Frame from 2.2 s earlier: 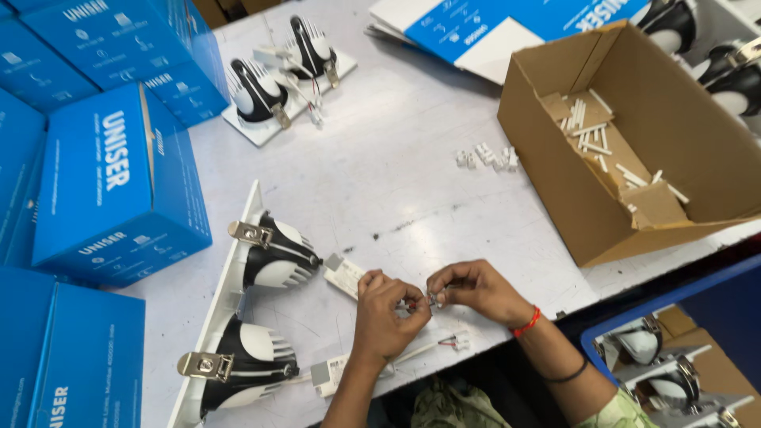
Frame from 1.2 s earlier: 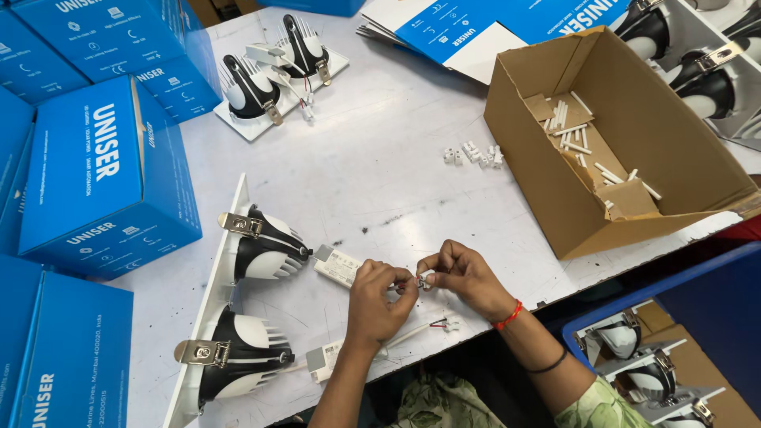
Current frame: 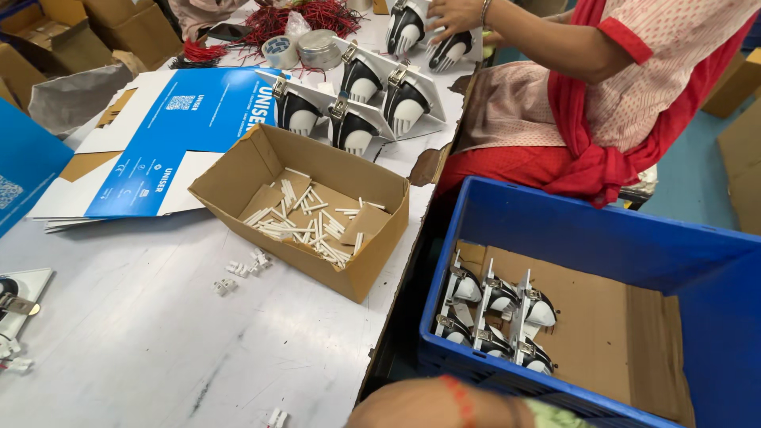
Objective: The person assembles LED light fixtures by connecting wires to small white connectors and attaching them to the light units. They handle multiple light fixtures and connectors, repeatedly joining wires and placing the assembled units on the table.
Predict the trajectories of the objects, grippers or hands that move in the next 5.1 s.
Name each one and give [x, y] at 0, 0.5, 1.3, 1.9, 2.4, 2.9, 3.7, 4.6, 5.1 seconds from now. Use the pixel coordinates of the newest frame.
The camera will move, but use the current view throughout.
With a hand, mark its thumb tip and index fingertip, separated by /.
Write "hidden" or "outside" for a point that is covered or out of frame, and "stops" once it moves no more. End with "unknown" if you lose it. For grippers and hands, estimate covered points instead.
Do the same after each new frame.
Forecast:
white LED driver with wires: outside outside outside [209, 395] outside outside outside outside outside
white LED driver with wires: hidden hidden outside [234, 418] outside outside outside outside outside
right hand: [422, 266]/[424, 257] outside/[290, 424] outside outside outside outside outside outside outside

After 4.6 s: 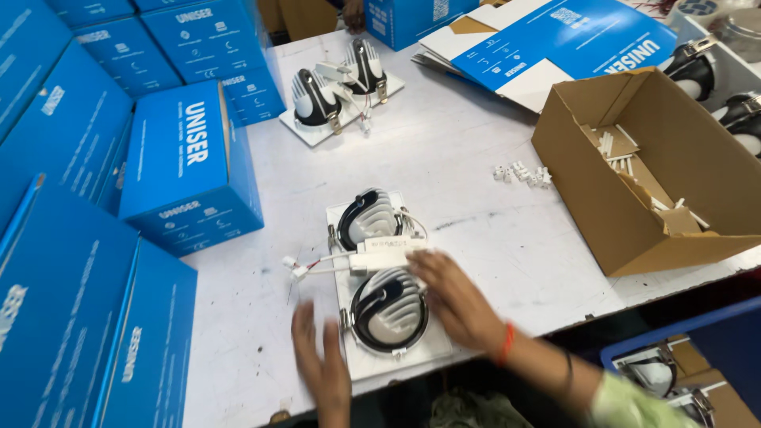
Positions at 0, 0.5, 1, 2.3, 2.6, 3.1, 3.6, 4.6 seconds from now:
twin LED downlight fixture: [383, 279] [324, 202] [323, 193] [323, 152] [314, 150] stops
twin LED downlight fixture: [719, 93] [719, 93] [719, 93] [719, 93] [719, 93] [719, 93] [741, 108] hidden
left hand: [331, 318]/[301, 300] [361, 285]/[311, 260] [372, 276]/[343, 257] [344, 215]/[304, 209] [332, 225]/[301, 216] [447, 308]/[423, 280] [567, 295]/[538, 252] [563, 302]/[526, 263]
right hand: [425, 292]/[404, 261] [354, 268]/[344, 229] [423, 330]/[448, 280] [430, 313]/[430, 261] [431, 297]/[432, 262] [712, 248]/[706, 239] outside unknown

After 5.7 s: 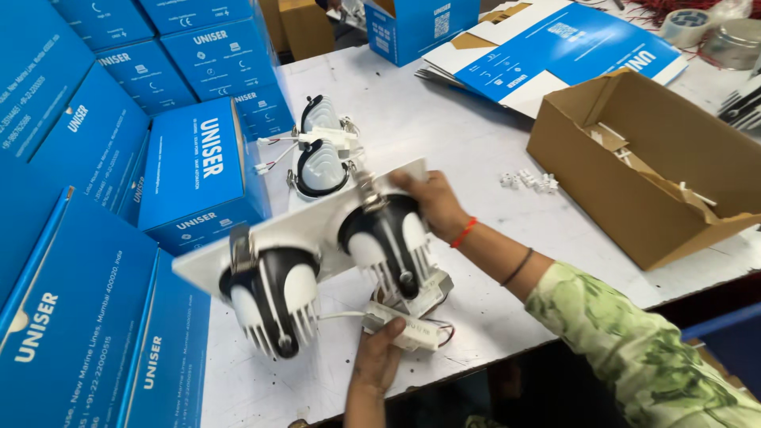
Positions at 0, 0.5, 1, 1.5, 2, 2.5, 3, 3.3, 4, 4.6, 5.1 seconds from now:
twin LED downlight fixture: [321, 256] [300, 272] [334, 282] stops
white LED driver with red-black wires: [404, 327] [376, 317] [383, 309] [405, 307] [403, 317] [403, 314] [402, 315] [406, 314] [413, 316] [414, 313] [416, 311]
white LED driver with red-black wires: [426, 292] [396, 278] [404, 282] [442, 268] stops
white wire sleeve: hidden hidden hidden hidden hidden hidden [482, 265] [499, 274] [512, 278] stops
left hand: [402, 321]/[398, 284] [367, 307]/[383, 282] [383, 301]/[390, 287] [450, 335]/[440, 317] [459, 317]/[455, 310] [471, 298]/[464, 295] [460, 289]/[454, 293] [464, 286]/[460, 291] [479, 285]/[475, 279] [478, 287]/[478, 280] [487, 288]/[487, 281]
right hand: [400, 175]/[394, 188] [350, 193]/[348, 205] [422, 298]/[411, 268] [564, 243]/[554, 230] [643, 197]/[646, 208] [632, 171]/[626, 169] [507, 267]/[507, 264] [511, 278]/[501, 269] [518, 273]/[510, 264] [520, 272]/[512, 256] [518, 271]/[509, 255]

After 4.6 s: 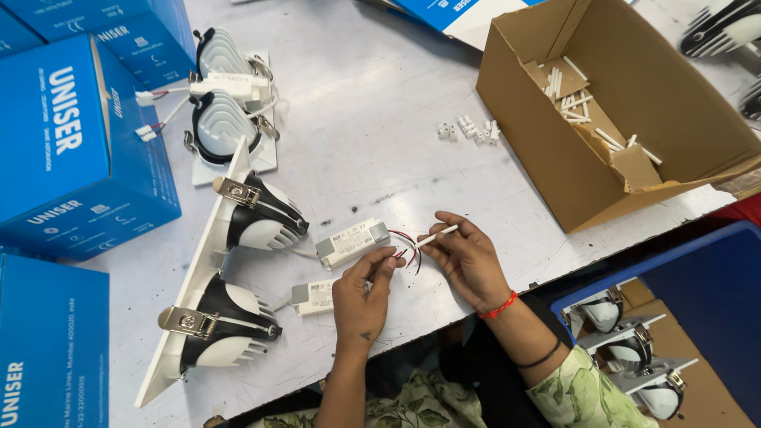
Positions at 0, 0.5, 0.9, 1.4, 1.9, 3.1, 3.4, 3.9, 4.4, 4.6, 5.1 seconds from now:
white LED driver with red-black wires: [321, 296] [320, 295] [320, 296] [319, 295] [314, 300] [310, 299] [344, 299] stops
white wire sleeve: [436, 235] [435, 238] [437, 239] [438, 237] [437, 239] [411, 270] [414, 275] [401, 282] [378, 284] stops
left hand: [392, 260]/[395, 250] [400, 261]/[401, 253] [400, 262]/[402, 253] [399, 262]/[402, 254] [396, 266]/[398, 259] [389, 290]/[385, 281] [376, 314]/[360, 273] [376, 309]/[351, 271] [372, 307]/[346, 270] stops
right hand: [443, 235]/[436, 216] [440, 235]/[433, 216] [441, 235]/[433, 217] [442, 237]/[437, 221] [438, 239]/[433, 222] [416, 279]/[411, 270] [410, 284]/[403, 275] [397, 293]/[395, 289] [375, 297]/[376, 287] [375, 296]/[377, 287] [379, 301]/[377, 292]

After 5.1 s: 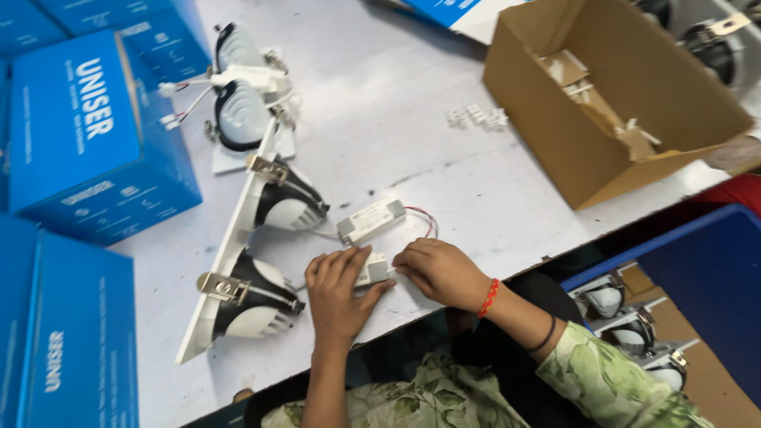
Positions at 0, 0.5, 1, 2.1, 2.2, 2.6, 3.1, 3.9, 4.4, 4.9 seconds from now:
white LED driver with red-black wires: [371, 221] [371, 221] [371, 221] [345, 238] [345, 240] [358, 239] [364, 231] [355, 238] [354, 246] [357, 245]
white wire sleeve: [396, 269] [397, 269] [419, 286] stops
white wire sleeve: hidden hidden hidden hidden hidden hidden hidden [599, 68] [446, 195] [450, 200]
left hand: [392, 284]/[366, 251] [391, 282]/[364, 249] [397, 253]/[378, 234] [403, 229]/[397, 218] [398, 238]/[392, 215] [417, 233]/[415, 225] [423, 209]/[418, 207] [421, 207]/[421, 204] [417, 205]/[415, 211] [422, 207]/[420, 210]
right hand: [402, 275]/[399, 267] [397, 275]/[400, 267] [590, 77]/[593, 69] [553, 117]/[556, 129] [556, 121]/[566, 134] [553, 122]/[554, 128] [560, 112]/[561, 119] [607, 71]/[611, 52] [460, 187]/[456, 179] [461, 197]/[457, 190]

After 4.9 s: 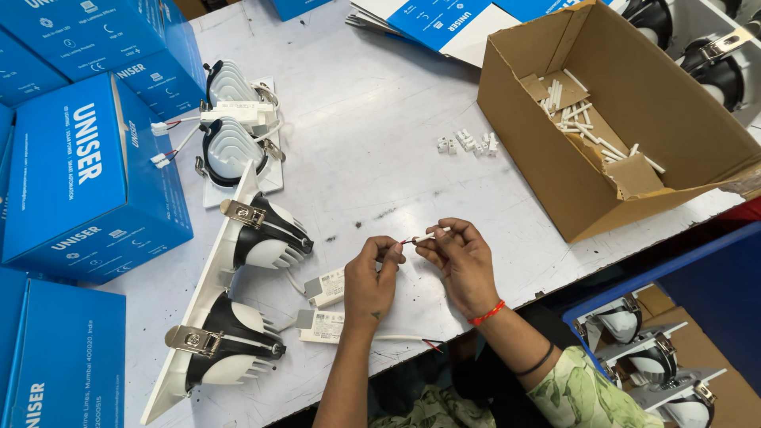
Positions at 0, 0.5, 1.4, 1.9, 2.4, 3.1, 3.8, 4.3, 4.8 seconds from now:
white LED driver with red-black wires: [332, 287] [332, 285] [334, 284] [352, 275] [354, 278] [350, 278] [325, 280] [342, 278] [342, 278]
white wire sleeve: [433, 234] [431, 237] [423, 242] [419, 248] [404, 259] [383, 278] [390, 260] stops
small white connector: hidden hidden hidden hidden hidden hidden hidden [489, 147] [477, 173]
left hand: [399, 245]/[398, 247] [403, 247]/[405, 245] [407, 253]/[402, 236] [376, 290]/[373, 257] [378, 290]/[376, 264] [379, 290]/[358, 260] [389, 283]/[381, 273] [416, 328]/[413, 320] [421, 308]/[420, 305]
right hand: [442, 231]/[439, 223] [440, 233]/[437, 228] [430, 243]/[427, 235] [422, 256]/[417, 247] [412, 270]/[408, 265] [382, 277]/[387, 274] [494, 193]/[487, 188] [485, 156]/[493, 144] [491, 185]/[499, 175]

